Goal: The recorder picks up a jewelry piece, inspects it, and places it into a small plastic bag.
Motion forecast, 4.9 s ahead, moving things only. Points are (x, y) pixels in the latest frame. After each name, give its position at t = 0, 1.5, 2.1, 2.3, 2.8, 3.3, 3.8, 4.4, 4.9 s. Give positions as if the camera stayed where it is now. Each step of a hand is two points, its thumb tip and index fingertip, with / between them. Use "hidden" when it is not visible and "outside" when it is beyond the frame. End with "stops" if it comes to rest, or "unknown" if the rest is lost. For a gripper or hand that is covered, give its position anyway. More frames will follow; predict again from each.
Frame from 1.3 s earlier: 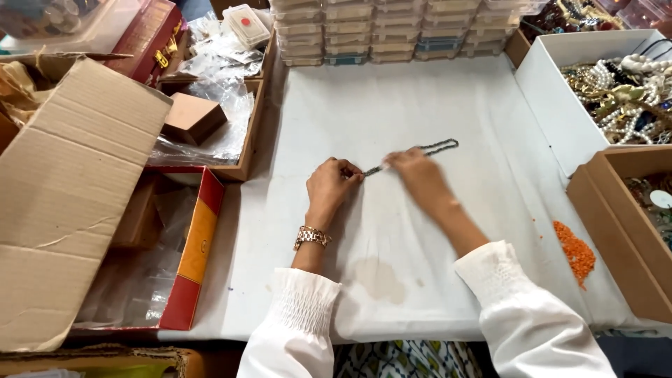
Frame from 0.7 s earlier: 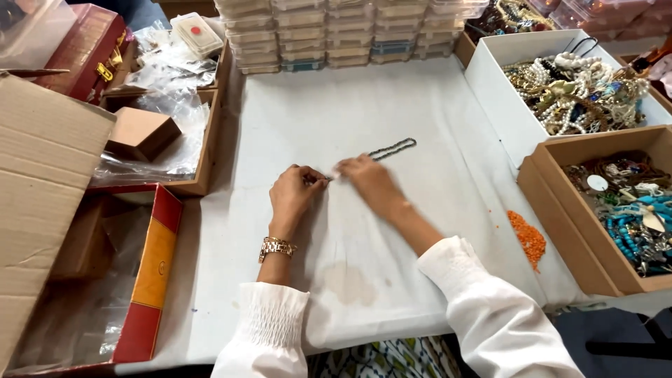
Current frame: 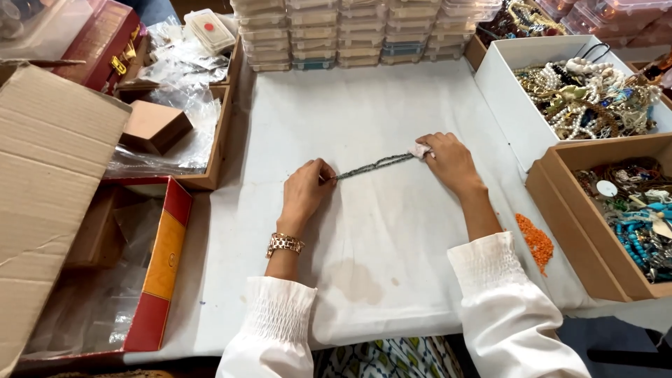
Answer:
dark green beaded necklace: (375, 166) (389, 151) (360, 172) (375, 166) (377, 166) (399, 157) (389, 159) (368, 168) (372, 162)
small pale pink cloth: (420, 151) (356, 166) (369, 165) (410, 149) (410, 150) (358, 169) (390, 153) (431, 134) (431, 134)
left hand: (334, 181)/(329, 176) (331, 180)/(329, 176) (336, 185)/(333, 181) (336, 184)/(335, 180) (339, 187)/(334, 183) (340, 186)/(334, 182) (345, 182)/(339, 178) (339, 174)/(354, 179) (345, 171)/(353, 177)
right hand: (426, 154)/(419, 141) (374, 171)/(360, 163) (387, 165)/(374, 161) (416, 151)/(406, 146) (415, 154)/(402, 150) (371, 176)/(356, 166) (430, 140)/(433, 122) (381, 168)/(377, 163) (387, 161)/(382, 154)

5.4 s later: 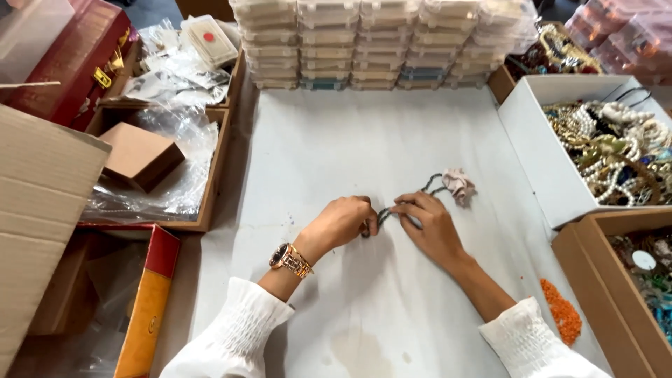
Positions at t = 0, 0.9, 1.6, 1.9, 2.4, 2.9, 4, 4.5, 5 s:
dark green beaded necklace: (386, 213) (416, 197) (396, 224) (399, 229) (405, 228) (393, 240) (378, 259) (371, 247) (372, 244)
left hand: (363, 229)/(372, 231) (368, 240)/(372, 231) (378, 227)/(374, 215) (377, 224)/(372, 220) (371, 217)/(373, 219) (373, 214)/(369, 216) (389, 228)/(375, 221) (370, 220)/(377, 207) (365, 217)/(374, 208)
right hand: (401, 217)/(395, 210) (394, 224)/(388, 218) (391, 226)/(388, 218) (390, 229)/(390, 226) (392, 226)/(395, 221) (379, 243)/(393, 240) (395, 228)/(387, 215) (393, 227)/(387, 214) (389, 230)/(385, 220)

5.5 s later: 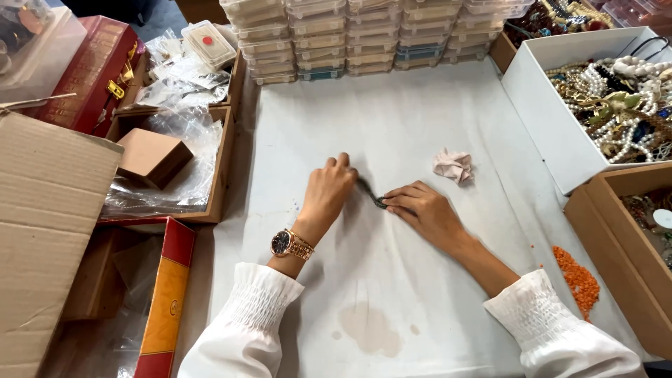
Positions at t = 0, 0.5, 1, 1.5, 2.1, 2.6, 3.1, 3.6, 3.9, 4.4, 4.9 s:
dark green beaded necklace: (369, 192) (381, 177) (391, 182) (391, 184) (394, 171) (400, 195) (394, 196) (399, 207) (388, 216) (380, 213) (380, 204)
left hand: (341, 183)/(345, 178) (377, 191)/(371, 187) (380, 189)/(388, 174) (375, 203)/(378, 199) (381, 207)/(393, 204) (387, 210)/(392, 205) (388, 206)/(389, 202) (385, 201)/(385, 199) (384, 201)/(384, 198) (385, 207)/(385, 200) (380, 221)/(389, 197)
right hand: (389, 211)/(386, 202) (392, 210)/(388, 202) (392, 211)/(389, 204) (391, 210)/(389, 200) (406, 199)/(387, 179) (402, 200)/(405, 192) (404, 202)/(402, 197) (396, 208)/(399, 204) (396, 210)/(393, 202) stops

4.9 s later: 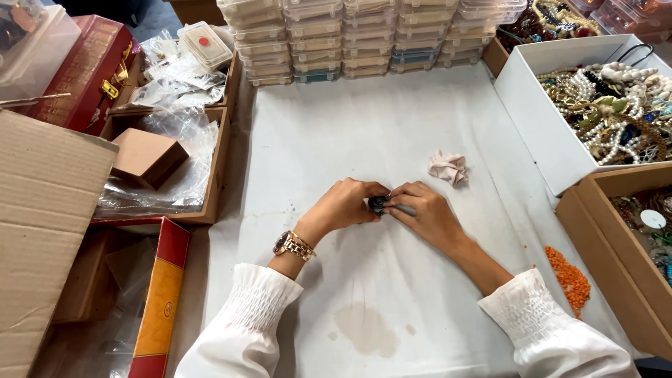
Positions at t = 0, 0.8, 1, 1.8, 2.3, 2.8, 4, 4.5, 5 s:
left hand: (376, 221)/(386, 197) (356, 198)/(366, 190) (360, 199)/(359, 191) (376, 196)/(374, 188) (372, 198)/(380, 189) (372, 199)/(386, 170) (378, 207)/(379, 186) (372, 209)/(377, 194) (369, 200)/(370, 187)
right hand: (389, 212)/(389, 205) (389, 213)/(388, 207) (388, 212)/(389, 206) (388, 213)/(384, 206) (388, 212)/(384, 205) (386, 208)/(383, 193) (390, 205)/(384, 185) (391, 204)/(387, 194) (396, 198)/(389, 190)

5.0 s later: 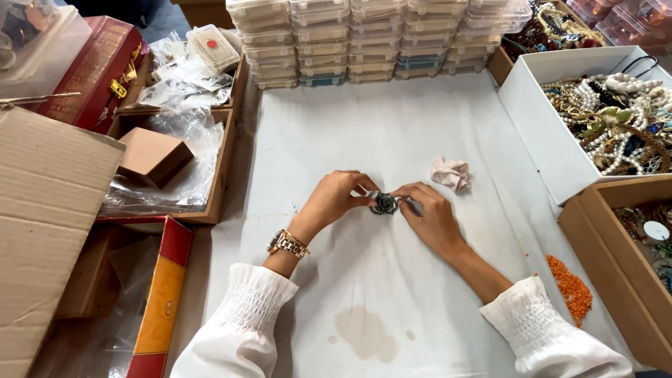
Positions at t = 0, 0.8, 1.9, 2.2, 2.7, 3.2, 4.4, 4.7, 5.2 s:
small clear plastic bag: hidden hidden hidden hidden (138, 312) (158, 268) (374, 178) (380, 185) (378, 191)
left hand: (374, 204)/(375, 191) (354, 196)/(360, 175) (117, 333)/(119, 321) (107, 324)/(103, 316) (124, 315)/(104, 313) (139, 290)/(155, 285) (378, 195)/(365, 201) (386, 207)/(373, 175) (385, 212)/(374, 167)
right hand: (401, 203)/(394, 195) (396, 193)/(398, 167) (396, 176)/(407, 151) (399, 171)/(407, 145) (394, 171)/(404, 147) (391, 187)/(398, 159) (393, 169)/(384, 170) (392, 171)/(383, 171) (388, 176)/(380, 179)

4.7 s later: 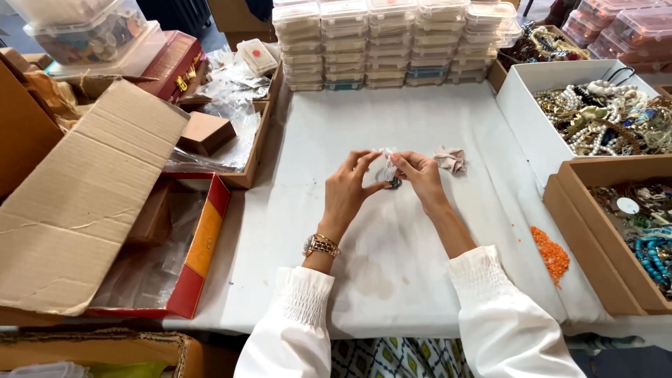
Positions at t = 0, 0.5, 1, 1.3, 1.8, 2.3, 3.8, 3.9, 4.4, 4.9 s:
small clear plastic bag: (385, 167) (384, 174) (385, 174) (388, 177) (388, 179) (362, 161) (373, 182) stops
left hand: (389, 183)/(378, 155) (388, 190)/(380, 148) (390, 194)/(383, 151) (397, 200)/(393, 157) (397, 193)/(389, 163) (376, 168)/(360, 143) (377, 193)/(370, 169) (377, 193)/(370, 170) (378, 195)/(370, 172) (384, 198)/(376, 175)
right hand: (396, 157)/(389, 158) (393, 163)/(386, 167) (394, 172)/(387, 165) (393, 170)/(392, 171) (393, 175)/(391, 171) (383, 182)/(388, 157) (399, 182)/(394, 173) (399, 183)/(393, 172) (388, 188)/(379, 176) (388, 186)/(383, 176)

